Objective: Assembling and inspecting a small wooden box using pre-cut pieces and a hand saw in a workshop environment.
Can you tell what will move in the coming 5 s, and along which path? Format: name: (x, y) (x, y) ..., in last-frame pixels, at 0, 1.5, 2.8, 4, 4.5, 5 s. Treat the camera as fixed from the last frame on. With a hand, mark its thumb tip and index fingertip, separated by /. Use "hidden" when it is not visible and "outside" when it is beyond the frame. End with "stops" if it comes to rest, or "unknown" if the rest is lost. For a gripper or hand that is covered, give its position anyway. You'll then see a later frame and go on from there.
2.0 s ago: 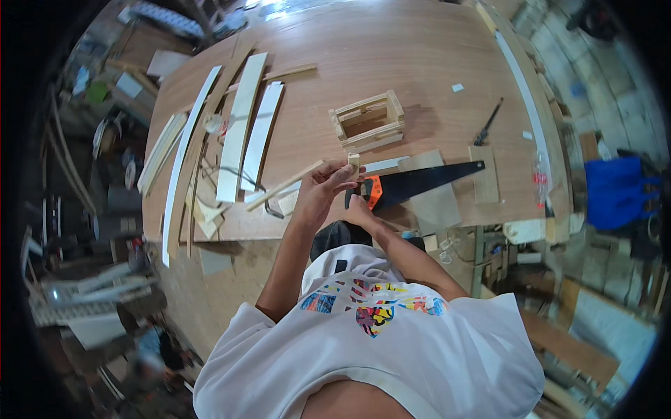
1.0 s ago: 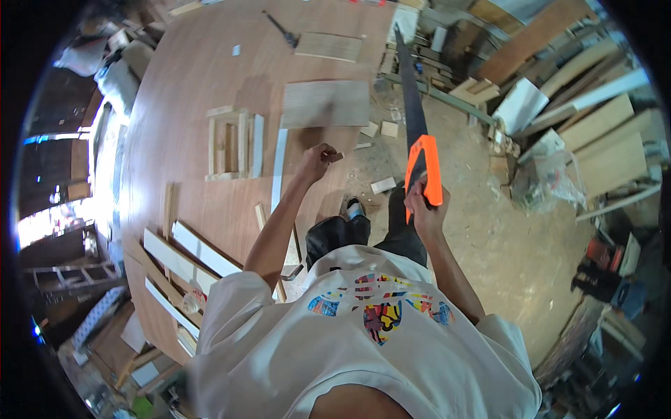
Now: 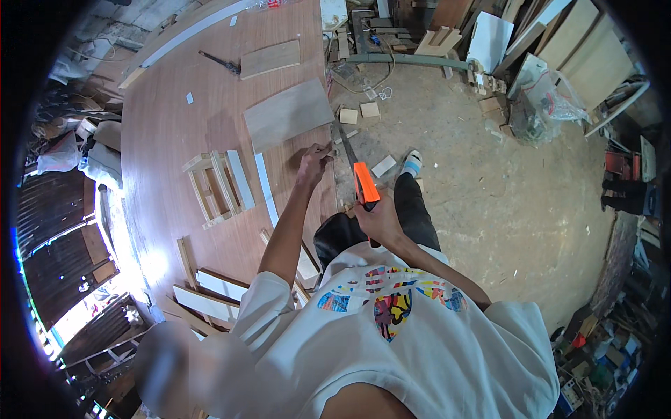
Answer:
hand saw with orange handle: (358, 170) (345, 170) stops
right hand: (358, 203)/(363, 203) (338, 206)/(344, 205) (340, 206)/(343, 205) (342, 213)/(346, 210) (339, 210)/(342, 210) (341, 205)/(345, 204)

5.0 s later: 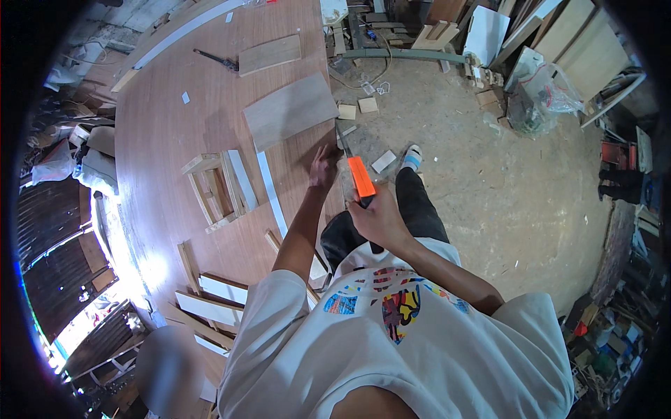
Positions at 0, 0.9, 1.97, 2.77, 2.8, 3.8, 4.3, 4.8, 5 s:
hand saw with orange handle: (353, 163) (353, 161) (349, 162) (346, 57) (338, 49) (260, 58) stops
small wooden block: hidden hidden hidden (291, 156) (287, 155) (265, 172) (261, 169) (249, 171) (250, 174)
left hand: (332, 162)/(339, 153) (336, 162)/(341, 156) (338, 159)/(343, 153) (282, 166)/(298, 157) (280, 165)/(295, 158) (267, 174)/(268, 169) (266, 174)/(267, 174) (245, 187)/(234, 184) (250, 192)/(242, 191)
right hand: (350, 204)/(354, 203) (351, 190)/(355, 192) (350, 190)/(353, 189) (357, 115)/(361, 105) (351, 107)/(355, 97) (283, 127)/(275, 124) (264, 168)/(258, 170) (251, 178)/(245, 174) (250, 179)/(243, 175)

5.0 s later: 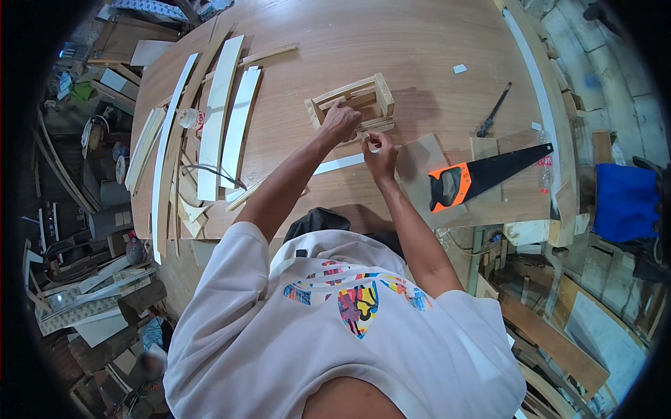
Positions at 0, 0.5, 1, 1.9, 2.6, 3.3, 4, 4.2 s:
right hand: (365, 140)/(370, 132) (360, 136)/(367, 131) (358, 135)/(366, 129) (357, 136)/(368, 132) (372, 136)/(370, 122) (402, 116)/(398, 101) (400, 119)/(384, 98) (399, 119)/(386, 101)

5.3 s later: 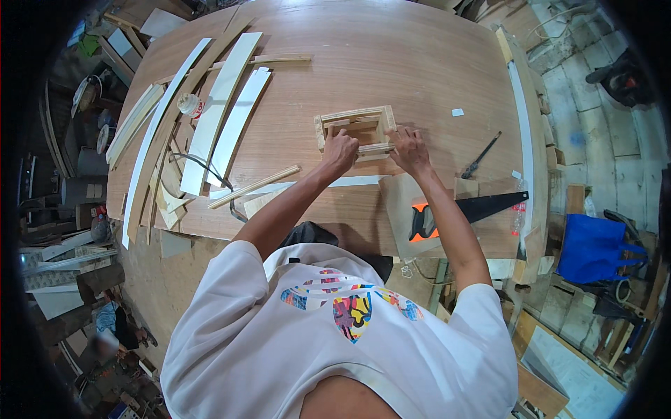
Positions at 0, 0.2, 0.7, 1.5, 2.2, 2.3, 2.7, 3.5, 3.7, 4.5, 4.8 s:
small wooden block: hidden hidden hidden hidden hidden hidden hidden (354, 159) (354, 162) (360, 181) (367, 205)
short plywood strip: (360, 149) (359, 149) (360, 149) (357, 151) (355, 150) (355, 150) (354, 150) (354, 149) (354, 149) (365, 148) (370, 158)
left hand: (354, 155)/(351, 152) (353, 155)/(350, 152) (353, 155)/(351, 152) (328, 170)/(331, 122) (324, 162)/(330, 129) (323, 161)/(330, 128) (323, 162)/(328, 129) (319, 160)/(326, 128) (319, 161)/(326, 127) (344, 159)/(339, 153) (355, 167)/(353, 172)
right hand: (394, 151)/(387, 132) (394, 150)/(388, 132) (393, 153)/(387, 131) (387, 155)/(385, 130) (384, 155)/(384, 135) (384, 154)/(384, 134) (380, 153)/(382, 132) (348, 157)/(357, 153) (349, 160)/(356, 156) (355, 180)/(359, 186) (364, 208)/(362, 212)

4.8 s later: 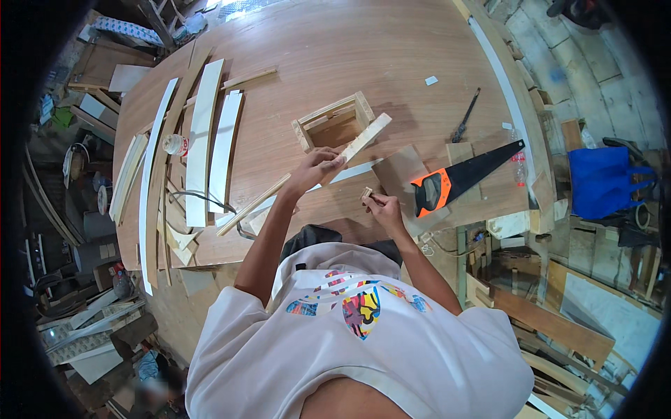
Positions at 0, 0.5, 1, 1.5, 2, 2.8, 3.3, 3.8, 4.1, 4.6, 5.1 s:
small wooden block: (367, 194) (368, 187) (363, 191) (364, 196) (368, 205) (368, 181) (357, 156) (345, 148) stops
short plywood strip: (355, 148) (345, 157) (328, 172) (328, 171) (354, 160) (327, 163) (318, 166) (304, 170) stops
left hand: (342, 160)/(343, 165) (336, 178)/(351, 191) (316, 188)/(323, 206) (322, 188)/(329, 202) (350, 190)/(342, 189) (329, 182)/(327, 186) (318, 184)/(316, 186) (306, 188)/(304, 192) stops
right hand: (364, 197)/(363, 202) (366, 189)/(366, 197) (360, 195)/(359, 201) (360, 203)/(368, 205) (365, 209)/(373, 209) (364, 189)/(367, 187) (356, 161)/(360, 156) (342, 149)/(349, 147) stops

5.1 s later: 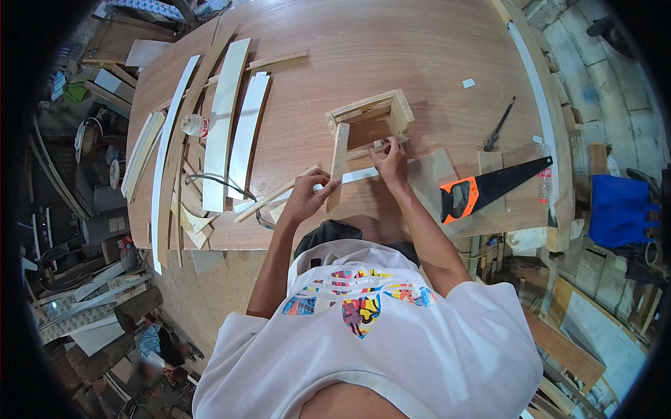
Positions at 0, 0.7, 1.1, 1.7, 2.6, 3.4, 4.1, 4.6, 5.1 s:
short plywood strip: (338, 167) (375, 157) (373, 148) stops
left hand: (339, 183)/(334, 186) (373, 172)/(364, 157) (346, 185)/(316, 138) (352, 164)/(331, 125) (362, 153)/(356, 144) stops
right hand: (372, 150)/(384, 142) (387, 158)/(381, 155) (387, 145)/(383, 145) (383, 139)/(381, 142) (379, 147)/(376, 137) (378, 144)/(378, 143) (380, 146)/(376, 141) (379, 142)/(375, 140) (379, 142)/(371, 137)

